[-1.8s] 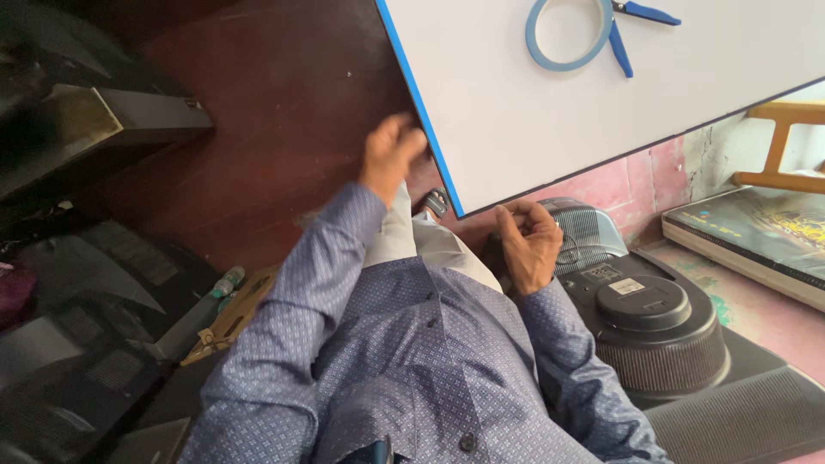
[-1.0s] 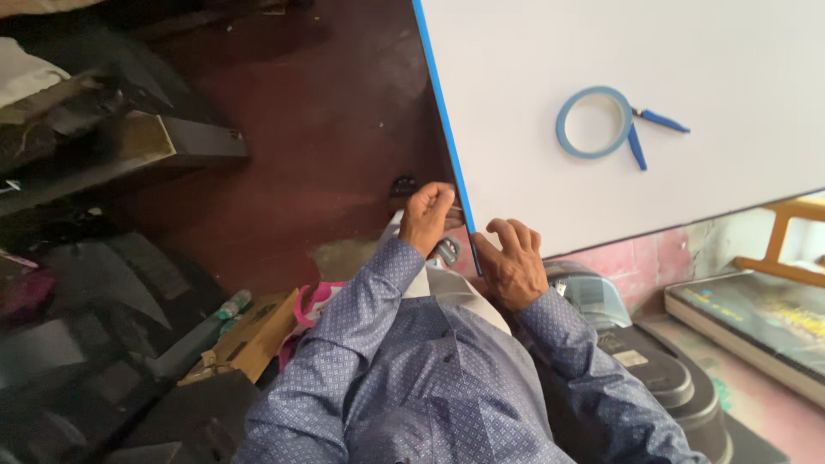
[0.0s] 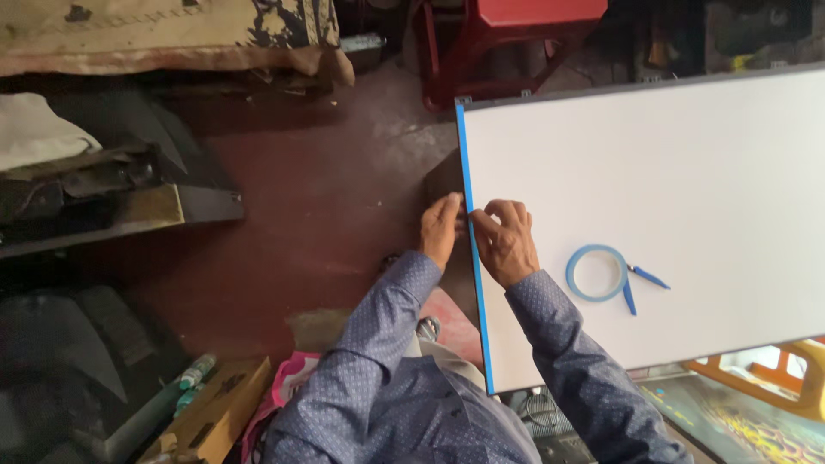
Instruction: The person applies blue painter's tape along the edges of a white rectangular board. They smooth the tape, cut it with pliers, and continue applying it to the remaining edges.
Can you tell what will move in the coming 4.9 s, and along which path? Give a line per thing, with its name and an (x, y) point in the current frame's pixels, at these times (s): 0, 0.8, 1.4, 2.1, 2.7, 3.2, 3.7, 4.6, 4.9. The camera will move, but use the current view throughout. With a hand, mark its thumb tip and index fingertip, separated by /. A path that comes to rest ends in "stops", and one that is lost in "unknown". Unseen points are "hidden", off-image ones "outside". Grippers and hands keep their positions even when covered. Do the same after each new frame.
left hand: (453, 197)/(466, 197) (453, 198)/(467, 219) (450, 129)/(476, 145) (449, 125)/(471, 138) (468, 128)/(470, 118) (469, 98)/(476, 90) (473, 77)/(472, 76) (472, 252)/(467, 272) (468, 246)/(462, 267)
right hand: (480, 225)/(472, 214) (476, 162)/(471, 152) (483, 150)/(478, 133) (478, 167)/(471, 147) (480, 213)/(474, 189) (475, 303)/(480, 275) (469, 359)/(475, 333) (470, 353)/(469, 332) (471, 355)/(475, 342)

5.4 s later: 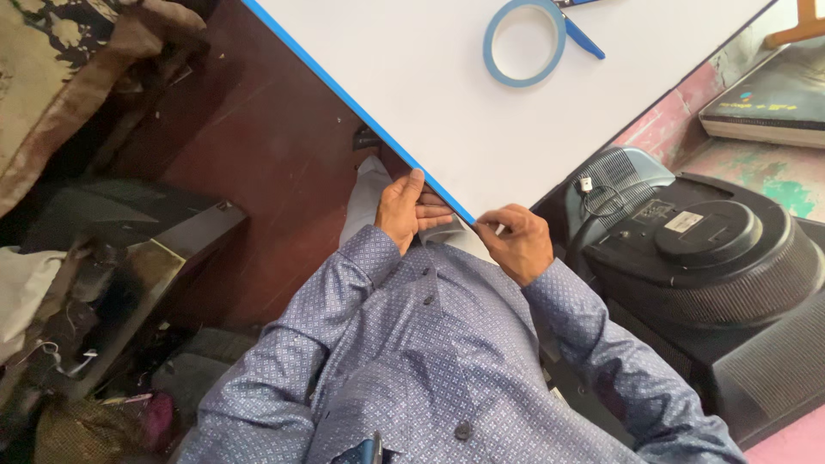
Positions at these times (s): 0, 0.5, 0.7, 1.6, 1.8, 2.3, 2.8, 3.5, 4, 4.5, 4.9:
left hand: (417, 169)/(438, 184) (395, 155)/(425, 171) (394, 152)/(424, 164) (338, 121)/(363, 133) (319, 108)/(345, 115) (277, 92)/(300, 95) (289, 99)/(312, 102) (304, 100)/(317, 99) (307, 96)/(316, 91) (306, 73)/(317, 74) (329, 56)/(334, 67)
right hand: (478, 227)/(480, 222) (457, 201)/(464, 202) (439, 185)/(445, 186) (376, 150)/(385, 149) (382, 157)/(394, 157) (322, 110)/(334, 112) (242, 45)/(255, 43) (213, 28)/(229, 28) (223, 30)/(236, 32) (405, 173)/(413, 173) (489, 238)/(493, 238)

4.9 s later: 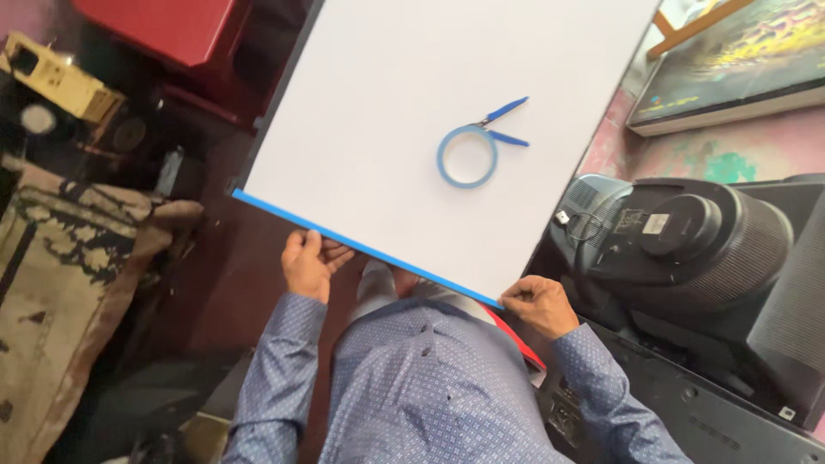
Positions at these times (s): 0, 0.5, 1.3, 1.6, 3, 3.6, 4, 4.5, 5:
roll of blue tape: (467, 156) (467, 156) (444, 206) (450, 238) (430, 263) (426, 283) stops
left hand: (313, 229)/(319, 233) (344, 212)/(341, 221) (455, 224)/(431, 200) (451, 261)/(438, 241) (447, 322)/(433, 313) (410, 351)/(368, 331) (447, 337)/(354, 357) (450, 345)/(350, 356) (442, 344)/(351, 369)
right hand: (502, 296)/(506, 294) (529, 187)/(529, 173) (476, 222)/(464, 214) (474, 261)/(460, 255) (439, 305)/(421, 303) (451, 326)/(436, 325) (438, 312)/(421, 316) (441, 333)/(424, 327) (444, 341)/(423, 336)

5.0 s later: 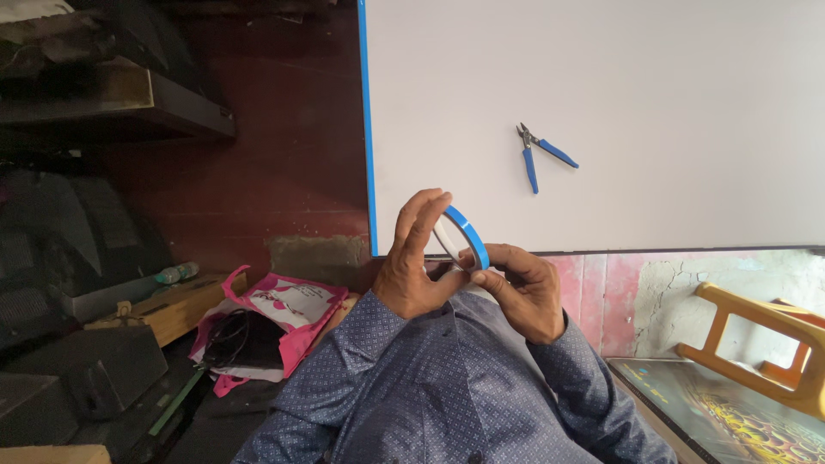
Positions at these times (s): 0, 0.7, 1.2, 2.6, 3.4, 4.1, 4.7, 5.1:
roll of blue tape: (460, 240) (466, 243) (472, 249) (482, 268) (477, 269) (480, 276) (484, 289) (489, 293)
left hand: (474, 276)/(446, 197) (467, 268)/(473, 219) (485, 281)/(453, 204) (506, 301)/(456, 232) (504, 305)/(458, 239) (434, 274)/(443, 265) (439, 281)/(445, 274) (444, 283)/(450, 280)
right hand: (476, 277)/(471, 256) (488, 276)/(475, 257) (489, 287)/(475, 265) (507, 294)/(526, 254) (513, 279)/(515, 254) (490, 286)/(488, 281) (489, 307)/(484, 288) (492, 317)/(489, 303)

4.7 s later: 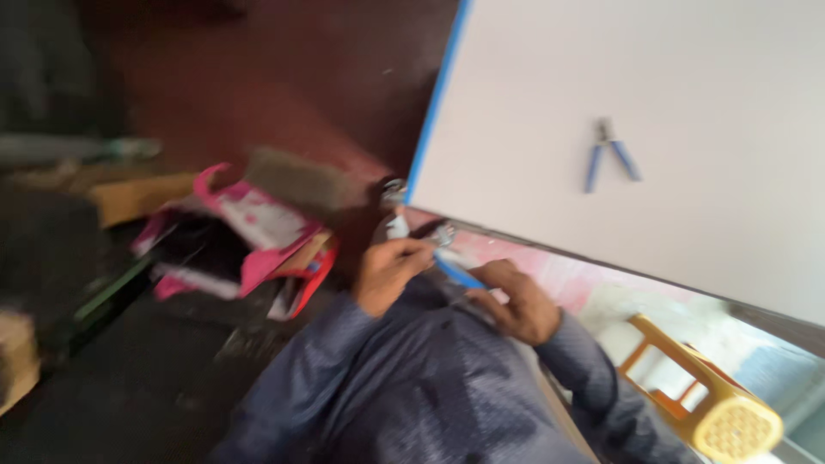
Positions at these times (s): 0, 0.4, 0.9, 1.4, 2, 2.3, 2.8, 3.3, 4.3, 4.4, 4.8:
roll of blue tape: (467, 278) (471, 284) (492, 277) (484, 252) (480, 244) stops
left hand: (424, 256)/(430, 251) (427, 259)/(432, 258) (421, 237)/(415, 236) (412, 230)/(406, 227) (413, 225)/(405, 224) (412, 223)/(403, 223) (414, 222)/(403, 223) (415, 221)/(402, 223) (403, 222)/(409, 207) stops
right hand: (469, 297)/(469, 278) (473, 309)/(471, 294) (471, 284)/(480, 266) (477, 255)/(479, 240) (455, 237)/(469, 243) stops

